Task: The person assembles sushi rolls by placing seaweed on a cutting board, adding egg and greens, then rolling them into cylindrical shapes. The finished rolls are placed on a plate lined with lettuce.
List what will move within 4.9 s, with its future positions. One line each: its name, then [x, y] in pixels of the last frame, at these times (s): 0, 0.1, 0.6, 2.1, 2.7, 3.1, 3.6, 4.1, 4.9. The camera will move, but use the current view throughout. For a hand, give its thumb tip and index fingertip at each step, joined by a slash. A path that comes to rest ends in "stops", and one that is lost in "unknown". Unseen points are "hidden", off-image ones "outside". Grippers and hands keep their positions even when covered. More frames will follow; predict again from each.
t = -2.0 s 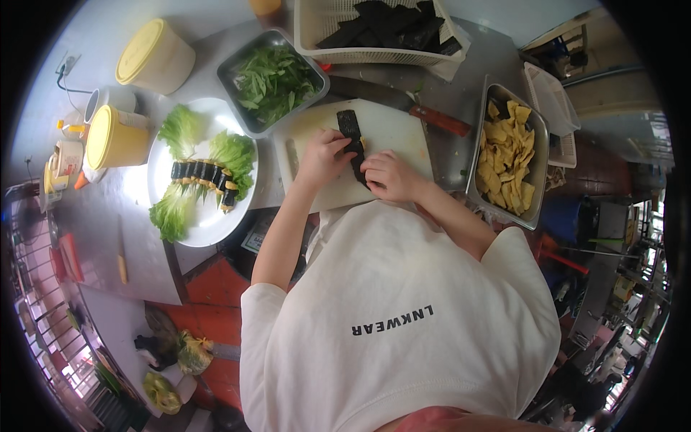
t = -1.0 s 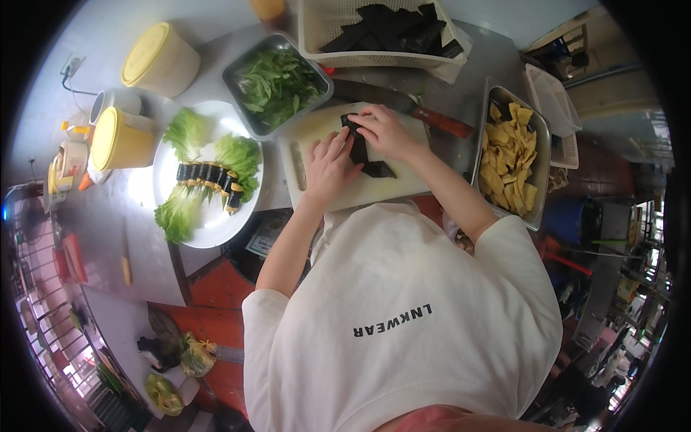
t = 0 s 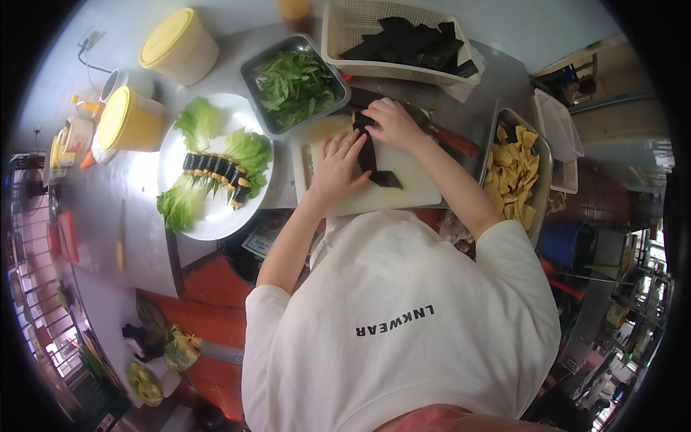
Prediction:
dark seaweed roll: [365, 119] [365, 118] [353, 153] [182, 161] stops
dark seaweed strip: [368, 159] [369, 158] [377, 175] [363, 156] [362, 156] [363, 155] [363, 154] [364, 156] [361, 137]
yellow egg slice: hidden hidden hidden hidden hidden hidden [494, 141] [505, 130] [365, 157]
left hand: [368, 174]/[364, 138] [369, 175]/[366, 142] [337, 144]/[340, 140] [360, 163]/[364, 151] [365, 184]/[357, 126] [365, 184]/[355, 123] [367, 185]/[355, 123] [369, 185]/[353, 122] [373, 183]/[358, 126]
right hand: [370, 128]/[366, 115] [369, 124]/[366, 111] [358, 157]/[348, 140] [378, 204]/[365, 196] [453, 170]/[455, 159] [506, 166]/[511, 163] [492, 145]/[498, 139] [500, 135]/[506, 132] [372, 176]/[369, 168]

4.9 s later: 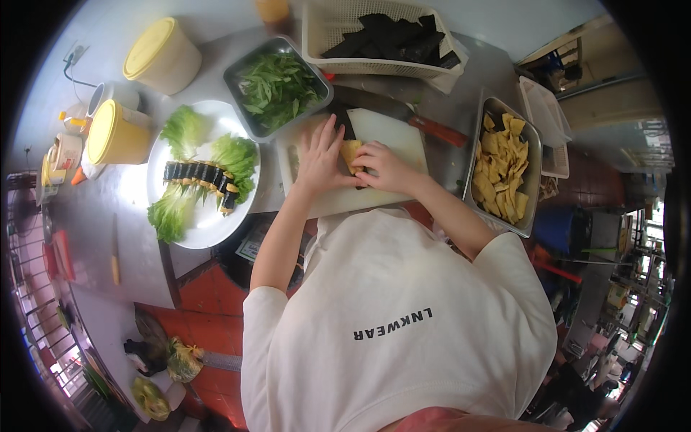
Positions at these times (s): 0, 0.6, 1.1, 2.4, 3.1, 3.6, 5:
left hand: [362, 181]/[343, 124] [336, 176]/[319, 159] [330, 175]/[318, 161] [349, 173]/[349, 158] [350, 155]/[345, 151] [348, 156]/[345, 148] [348, 166]/[349, 152]
right hand: [360, 173]/[357, 165] [302, 102]/[297, 101] [303, 93]/[302, 88] [368, 181]/[366, 176] [358, 167]/[355, 153] stops

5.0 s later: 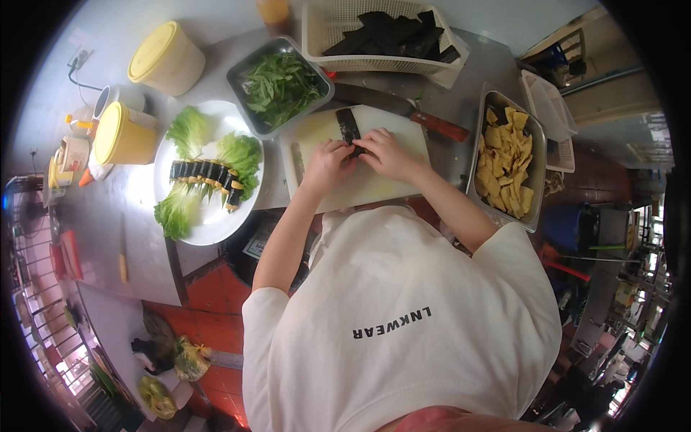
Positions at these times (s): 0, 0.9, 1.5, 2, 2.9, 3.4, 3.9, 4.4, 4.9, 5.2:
dark seaweed strip: [352, 135] [346, 128] [346, 124] [345, 141] [338, 132] [297, 170] [166, 177] stops
left hand: [351, 162]/[352, 149] [344, 139]/[341, 132] [342, 131]/[341, 126] [342, 155]/[342, 145] [330, 141]/[317, 131] [282, 171]/[285, 166] [162, 172]/[154, 178] [326, 171]/[319, 153] [333, 178]/[323, 162] [331, 175]/[323, 161]
right hand: [362, 159]/[356, 148] [357, 145]/[351, 135] [356, 139]/[349, 128] [356, 152]/[347, 141] [346, 139]/[338, 127] [316, 171]/[304, 154] [446, 135]/[444, 129] [420, 52]/[419, 49] [384, 60]/[395, 49] [390, 39]/[387, 16]

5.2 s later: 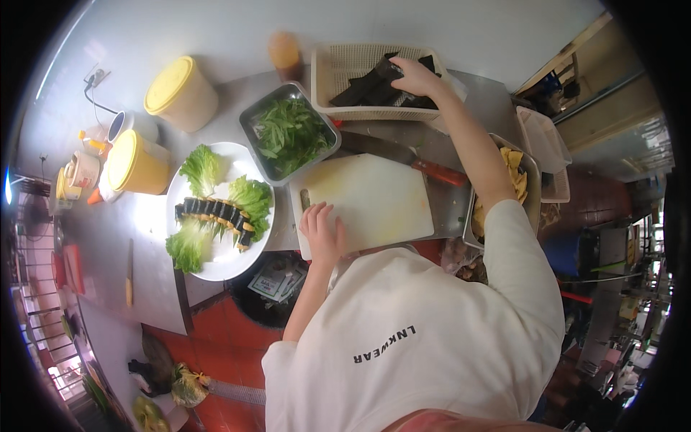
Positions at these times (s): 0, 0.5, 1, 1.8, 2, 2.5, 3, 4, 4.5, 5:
dark seaweed strip: [384, 73] [347, 188] [356, 198] [357, 200] [355, 204] [354, 204] [358, 203] [358, 195] stops
dark seaweed strip: hidden [349, 191] [357, 201] [358, 202] hidden hidden hidden hidden hidden hidden
yellow egg slice: hidden hidden hidden hidden hidden [478, 184] [406, 181] [362, 210] stops
left hand: [337, 220]/[330, 207] [350, 214]/[348, 203] [351, 217]/[350, 200] [360, 212]/[353, 192] [362, 223]/[350, 194] [363, 227]/[349, 193] [365, 233]/[346, 187] [375, 230]/[345, 181] [373, 227]/[344, 180] [371, 222]/[344, 183]
right hand: [392, 87]/[389, 63] [374, 226]/[364, 197] [374, 218]/[370, 197] [369, 244]/[367, 221] [436, 195]/[435, 187] [476, 187]/[477, 176] [411, 174]/[411, 164] [313, 142]/[309, 137] stops

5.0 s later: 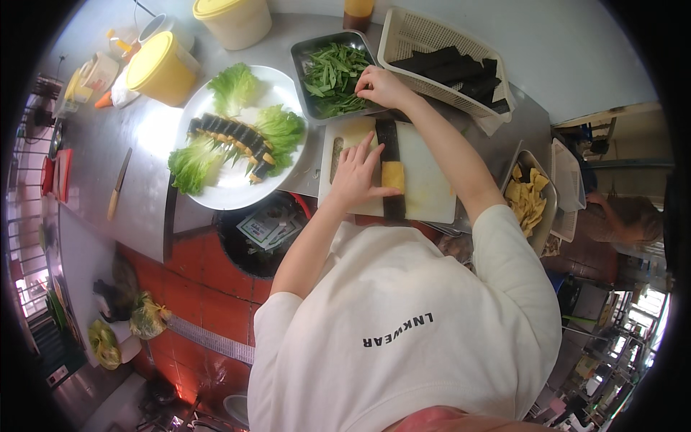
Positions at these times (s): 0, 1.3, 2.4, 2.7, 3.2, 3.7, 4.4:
dark seaweed strip: [391, 160] [388, 159] [388, 159] [388, 159] [389, 157] [388, 155] [388, 146]
green leafy sprig: [353, 98] [388, 174] [387, 177] hidden hidden hidden hidden
left hand: [397, 192]/[381, 145] [382, 185]/[386, 180] [384, 188]/[381, 185] [385, 183]/[383, 178] [383, 173]/[384, 165] [382, 179]/[387, 163] [383, 165]/[383, 154]
right hand: [359, 94]/[356, 87] [396, 181]/[394, 174] [394, 184]/[396, 177] [394, 193]/[395, 183] [394, 187]/[394, 175] [393, 176]/[393, 165] [396, 171]/[393, 158]

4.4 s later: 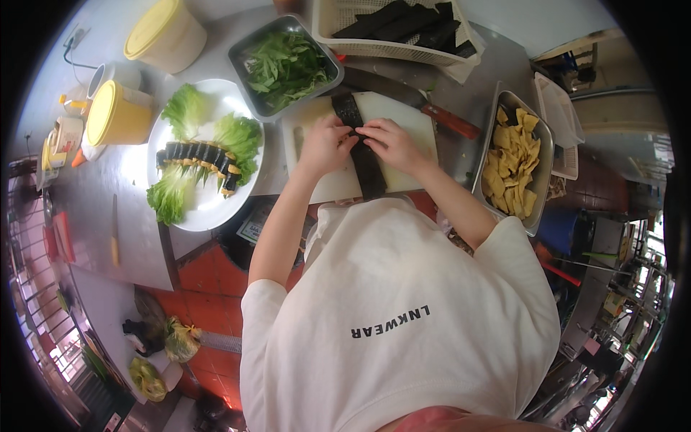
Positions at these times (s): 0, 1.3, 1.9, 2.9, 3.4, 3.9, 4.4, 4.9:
dark seaweed strip: [352, 121] [348, 101] [345, 99] [366, 123] [355, 130] [186, 170] [152, 161] [161, 152]
yellow egg slice: hidden hidden [334, 103] [342, 120] [346, 130] hidden hidden hidden
left hand: [352, 142]/[350, 130] [347, 122]/[348, 111] [357, 146]/[361, 132] [340, 117]/[352, 121] [360, 136]/[353, 129] [199, 161]/[190, 157] [159, 153]/[152, 162] [353, 164]/[350, 141]
right hand: [367, 144]/[361, 132] [356, 115]/[350, 104] [350, 110]/[347, 93] [361, 135]/[361, 118] [362, 144]/[362, 111] [369, 150]/[362, 132] [369, 154]/[363, 142] [363, 153]/[357, 142]

